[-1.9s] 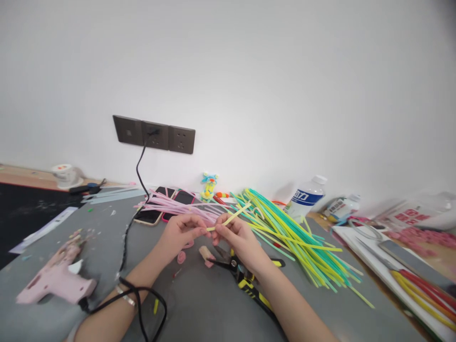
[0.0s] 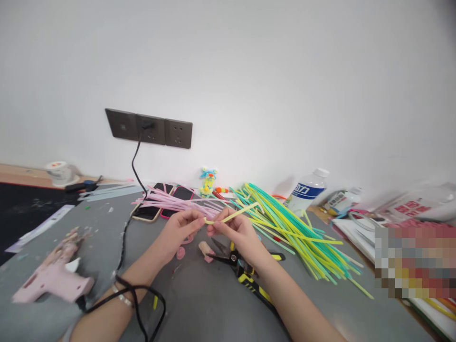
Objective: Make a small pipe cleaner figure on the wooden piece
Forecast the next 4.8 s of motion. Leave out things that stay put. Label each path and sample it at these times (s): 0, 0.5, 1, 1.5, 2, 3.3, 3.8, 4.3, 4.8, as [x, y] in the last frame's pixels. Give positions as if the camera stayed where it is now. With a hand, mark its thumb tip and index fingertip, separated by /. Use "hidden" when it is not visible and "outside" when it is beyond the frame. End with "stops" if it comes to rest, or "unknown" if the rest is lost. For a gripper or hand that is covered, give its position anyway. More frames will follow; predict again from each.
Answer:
left hand: [207, 220]/[202, 225] [212, 225]/[205, 232] [207, 219]/[205, 226] [210, 224]/[206, 233] [208, 221]/[206, 228] [209, 221]/[206, 229] [215, 237]/[208, 245] [212, 224]/[208, 235] [212, 225]/[209, 234]
right hand: [214, 222]/[218, 227] [213, 222]/[215, 226] [216, 220]/[219, 223] [212, 225]/[214, 227] [211, 227]/[212, 229] [212, 228]/[214, 228] [212, 244]/[215, 242] [215, 232]/[222, 231] [213, 233]/[217, 233]

